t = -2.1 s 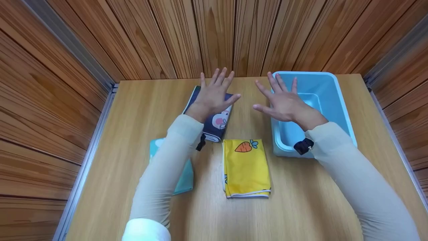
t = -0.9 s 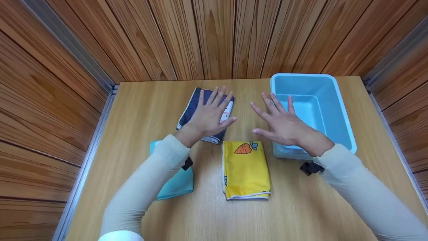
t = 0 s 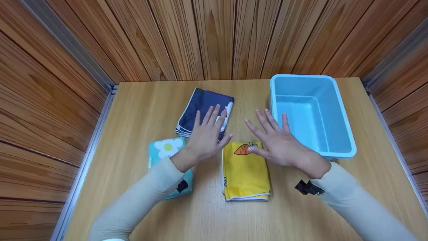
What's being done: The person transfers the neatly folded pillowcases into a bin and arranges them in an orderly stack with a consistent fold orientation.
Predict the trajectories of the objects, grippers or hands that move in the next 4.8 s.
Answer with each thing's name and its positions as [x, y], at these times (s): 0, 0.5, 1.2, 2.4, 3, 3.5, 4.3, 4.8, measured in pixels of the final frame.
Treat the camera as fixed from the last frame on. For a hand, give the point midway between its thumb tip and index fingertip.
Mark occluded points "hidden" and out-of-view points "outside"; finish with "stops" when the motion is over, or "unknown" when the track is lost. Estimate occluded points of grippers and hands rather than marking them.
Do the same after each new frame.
left hand: [233, 123] [231, 133] [233, 144] [233, 157] [229, 155] stops

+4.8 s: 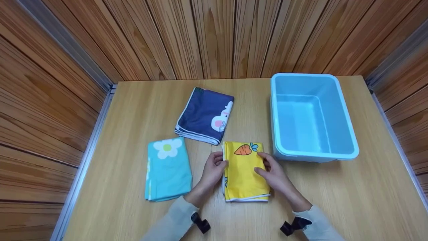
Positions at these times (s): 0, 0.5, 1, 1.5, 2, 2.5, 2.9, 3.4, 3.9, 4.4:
left hand: [229, 156] [230, 156] [234, 155] [230, 154] [230, 153] [235, 156] [238, 160] stops

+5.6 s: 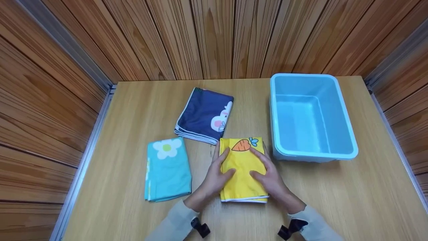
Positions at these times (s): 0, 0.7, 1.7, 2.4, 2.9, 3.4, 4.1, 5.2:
yellow folded pillowcase with carrot print: [243, 169] [243, 168] [243, 166] [244, 164] [246, 161] [249, 159] [256, 155] [274, 151]
right hand: [254, 160] [253, 158] [254, 156] [256, 153] [259, 150] [262, 148] [269, 144] [286, 138]

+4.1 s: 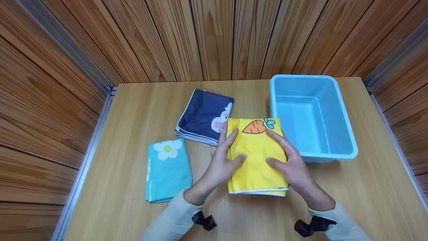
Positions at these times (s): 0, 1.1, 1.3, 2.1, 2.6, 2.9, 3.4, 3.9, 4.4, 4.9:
yellow folded pillowcase with carrot print: [257, 156] [274, 151] [279, 150] [294, 147] [301, 144] [306, 142] [312, 138] [314, 135] [315, 130] [315, 125]
left hand: [245, 141] [262, 135] [265, 133] [280, 130] [286, 127] [291, 124] [297, 122] [298, 119] [300, 114] [300, 109]
right hand: [269, 145] [287, 138] [290, 136] [307, 134] [316, 131] [321, 129] [327, 125] [328, 122] [329, 117] [329, 112]

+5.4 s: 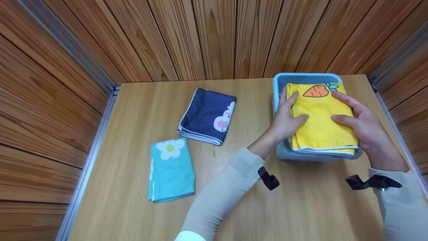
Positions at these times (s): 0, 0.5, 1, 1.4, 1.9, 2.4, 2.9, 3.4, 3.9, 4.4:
yellow folded pillowcase with carrot print: [321, 118] [320, 113] [320, 111] [319, 110] [319, 112] [318, 112] [302, 128] stops
right hand: [336, 104] [334, 99] [333, 97] [333, 96] [332, 97] [331, 97] [333, 97] [332, 98] [330, 99] [323, 101]

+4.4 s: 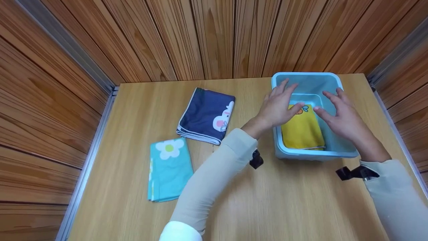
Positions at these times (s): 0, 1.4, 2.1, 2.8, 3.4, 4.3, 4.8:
left hand: [303, 95] [276, 118] [261, 125] [248, 134] [238, 137] [231, 148] unknown
right hand: [322, 100] [302, 119] [285, 128] [272, 137] [259, 145] [244, 153] unknown

